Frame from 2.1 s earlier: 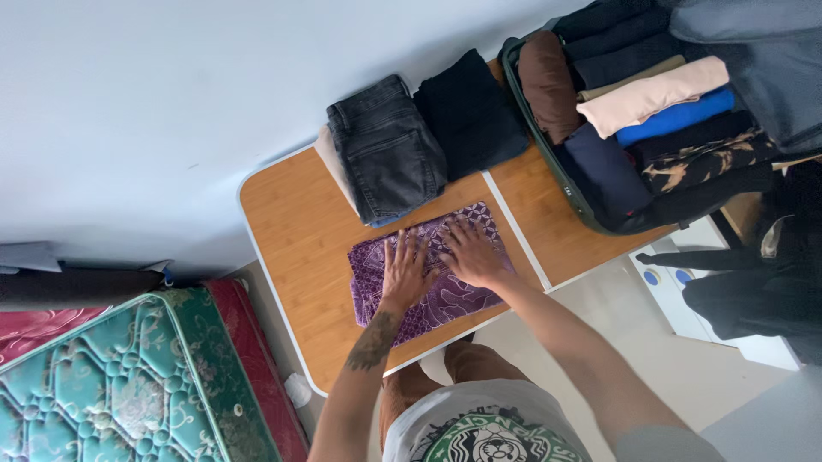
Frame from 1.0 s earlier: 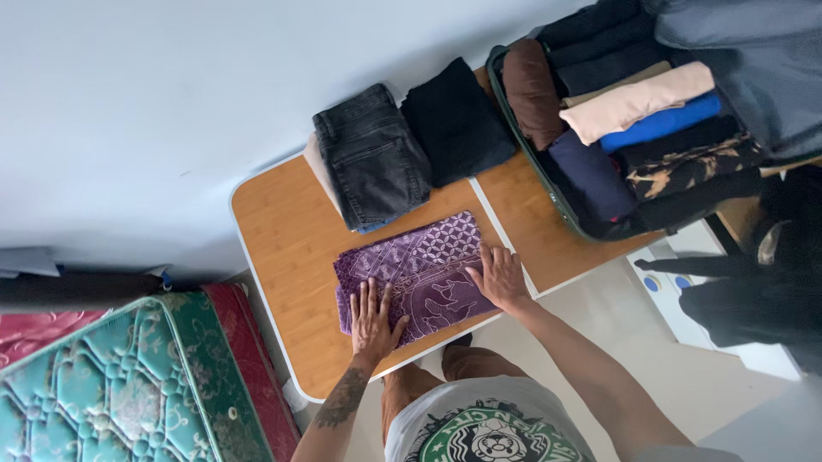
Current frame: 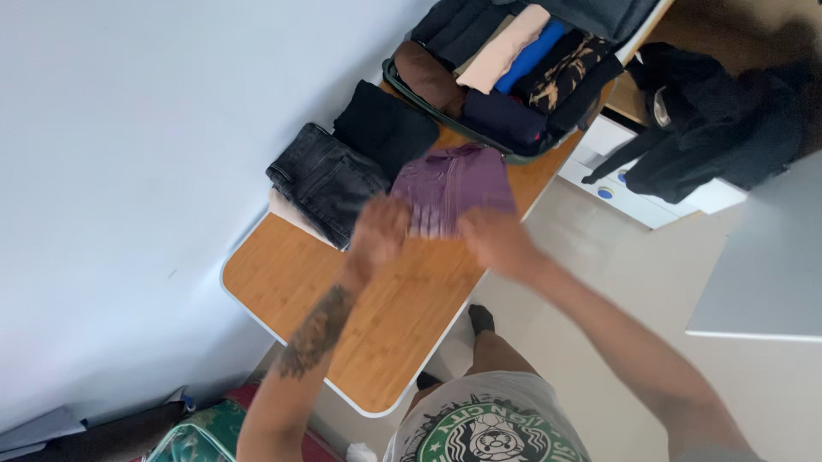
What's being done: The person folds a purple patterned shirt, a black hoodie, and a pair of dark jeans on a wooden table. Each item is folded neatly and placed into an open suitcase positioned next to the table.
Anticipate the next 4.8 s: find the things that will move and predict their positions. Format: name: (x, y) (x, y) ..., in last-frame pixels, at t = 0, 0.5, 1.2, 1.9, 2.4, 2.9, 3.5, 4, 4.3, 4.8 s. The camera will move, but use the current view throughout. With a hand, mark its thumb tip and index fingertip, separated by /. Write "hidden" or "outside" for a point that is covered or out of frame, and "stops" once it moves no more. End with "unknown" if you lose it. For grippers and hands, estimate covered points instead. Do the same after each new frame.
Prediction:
purple patterned shirt: (452, 193) (434, 242) (447, 251) (450, 232) (447, 233) stops
left hand: (401, 224)/(406, 208) (394, 322)/(399, 298) (434, 306)/(420, 278) (447, 293)/(433, 261) (429, 309)/(431, 297) (423, 319)/(428, 302) (424, 291)/(421, 290) (459, 306)/(452, 299) (445, 295)/(448, 291) (433, 310)/(434, 303)
right hand: (472, 237)/(466, 223) (452, 317)/(439, 293) (477, 220)/(485, 210) (479, 191)/(490, 175) (481, 297)/(470, 278) (489, 300)/(477, 285) (492, 272)/(500, 274) (489, 273)/(494, 267) (476, 295)/(469, 281) (484, 285)/(475, 278)

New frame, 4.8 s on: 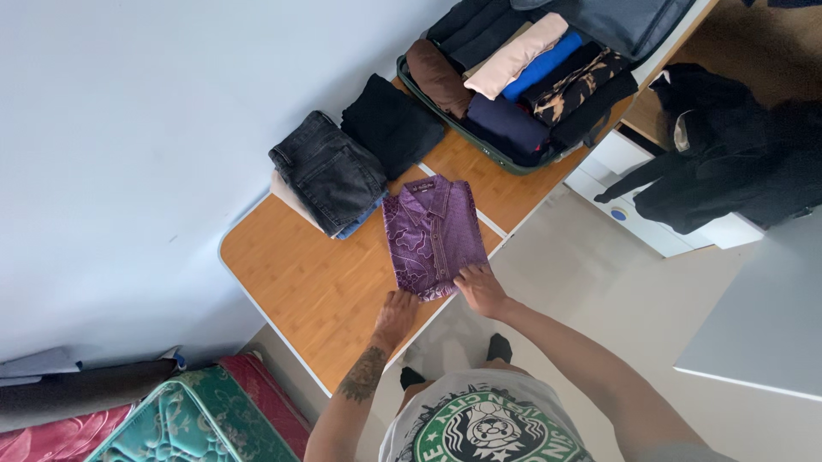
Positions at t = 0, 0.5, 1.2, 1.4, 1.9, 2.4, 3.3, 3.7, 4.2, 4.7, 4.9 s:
purple patterned shirt: (434, 237) (430, 243) (429, 241) (431, 242) (437, 248) (436, 249) (437, 255) (435, 256) (434, 251) (437, 241) (438, 239)
left hand: (413, 308)/(415, 301) (429, 314)/(432, 286) (429, 301)/(429, 276) (423, 293)/(435, 275) (427, 288)/(427, 282) (437, 290)/(443, 265) (427, 299)/(429, 290) (429, 290)/(424, 276) (422, 283)/(424, 277) (429, 260)/(432, 250) (430, 265)/(435, 239)
right hand: (466, 290)/(459, 282) (459, 284)/(452, 271) (458, 288)/(451, 280) (460, 285)/(455, 279) (452, 295)/(448, 272) (453, 287)/(451, 268) (462, 290)/(450, 270) (455, 285)/(446, 270) (458, 283)/(439, 257) (460, 263)/(442, 239) (461, 259)/(449, 239)

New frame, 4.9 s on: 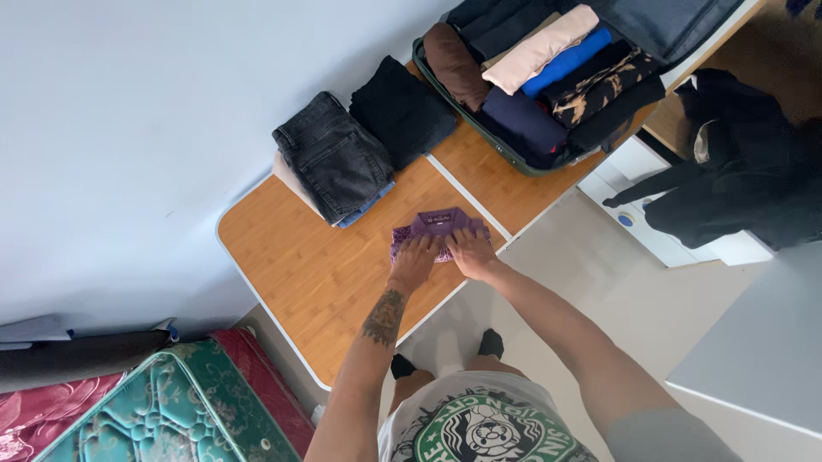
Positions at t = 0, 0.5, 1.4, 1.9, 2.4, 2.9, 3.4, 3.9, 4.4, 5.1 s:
purple patterned shirt: (439, 237) (442, 240) (451, 215) (498, 151) (539, 75) (555, 42) (569, 21) (560, 38) (568, 28) (566, 28)
left hand: (429, 264)/(436, 238) (429, 246)/(435, 235) (457, 204)/(435, 203) (509, 149)/(500, 143) (523, 97)/(513, 96) (542, 56)/(515, 53) (541, 58)/(528, 28) (547, 69)/(533, 43) (537, 67)/(541, 34) (561, 56)/(543, 23)
right hand: (460, 260)/(450, 237) (456, 255)/(447, 232) (465, 221)/(467, 227) (518, 116)/(515, 110) (569, 60)/(563, 63) (577, 42)/(577, 40) (590, 42)/(569, 9) (568, 38)/(561, 34) (561, 44)/(563, 13) (554, 56)/(548, 19)

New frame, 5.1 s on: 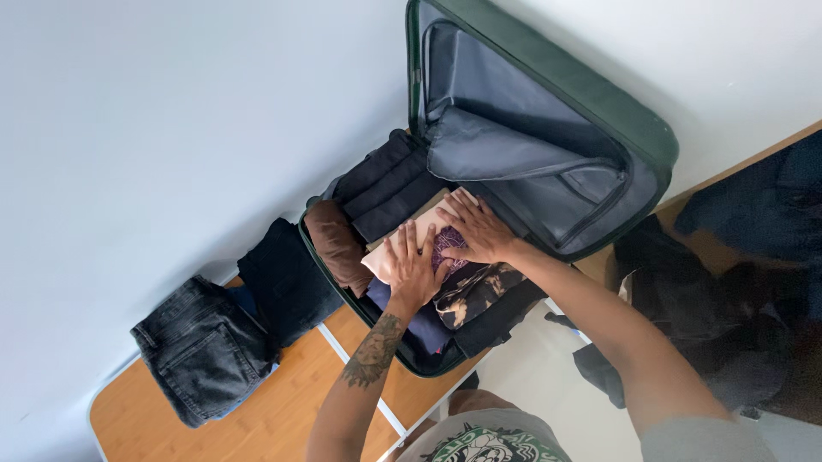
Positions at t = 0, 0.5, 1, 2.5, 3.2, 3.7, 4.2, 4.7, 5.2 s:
black hoodie with white stripes: (665, 295) (665, 295) (665, 295) (665, 295) (665, 295) (665, 295) (618, 307) (653, 309) (726, 338)
left hand: (450, 261)/(431, 225) (447, 262)/(428, 226) (445, 267)/(426, 232) (436, 361)/(437, 339) (541, 352)/(545, 332) (578, 323)/(583, 308) (575, 310)/(571, 288) (595, 284)/(574, 242) (598, 291)/(599, 265)
right hand: (446, 254)/(441, 207) (441, 254)/(436, 206) (435, 244)/(432, 207) (478, 346)/(490, 319) (596, 373)/(608, 351) (627, 333)/(648, 319) (644, 298)/(654, 293) (698, 329)/(691, 295) outside

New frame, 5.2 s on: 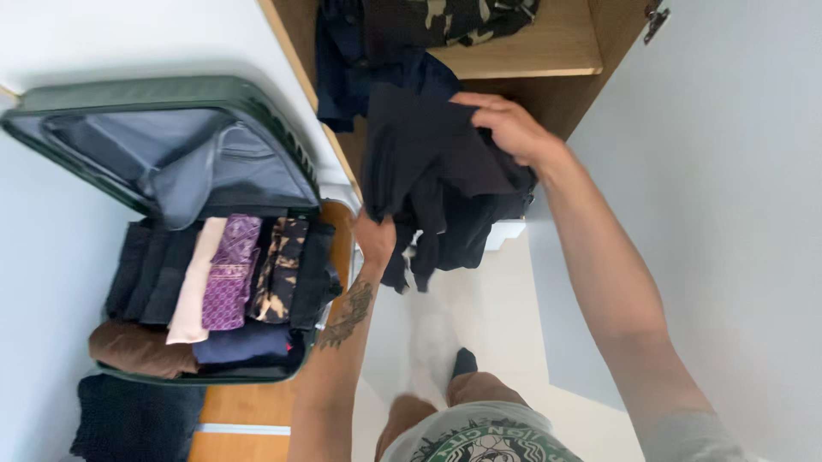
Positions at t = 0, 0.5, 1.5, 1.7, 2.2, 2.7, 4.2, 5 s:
black hoodie with white stripes: (434, 167) (438, 284) (442, 392) (446, 417) (450, 452) outside outside outside
left hand: (388, 209)/(375, 193) (418, 238)/(415, 220) (357, 414)/(339, 399) (336, 461)/(316, 454) outside outside outside outside
right hand: (476, 129)/(449, 110) (431, 280)/(414, 238) (480, 350)/(473, 325) (472, 380)/(461, 357) (468, 431)/(458, 380) outside/(483, 458) (479, 325)/(479, 293) (321, 344)/(317, 326)

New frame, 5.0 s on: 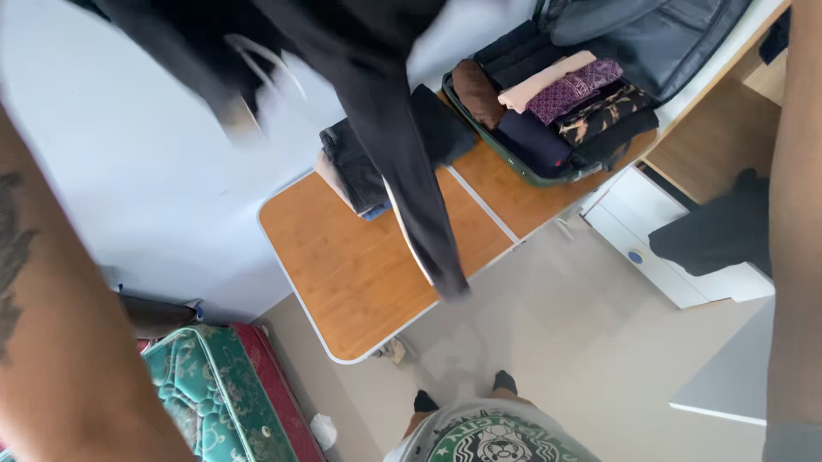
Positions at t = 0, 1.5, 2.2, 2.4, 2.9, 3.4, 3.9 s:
black hoodie with white stripes: (340, 51) (386, 182) (371, 173) (369, 165) (363, 162) (371, 144) (351, 142)
left hand: (83, 59)/(69, 28) (319, 172)/(300, 161) (277, 149)/(279, 157) (271, 147)/(278, 154) (274, 151)/(271, 152) (250, 134)/(240, 133) (330, 172)/(319, 169)
right hand: (591, 67)/(601, 54) (451, 137)/(452, 129) (451, 97)/(455, 99) (446, 90)/(454, 87) (449, 112)/(439, 90) (476, 81)/(481, 84) (427, 152)/(434, 147)

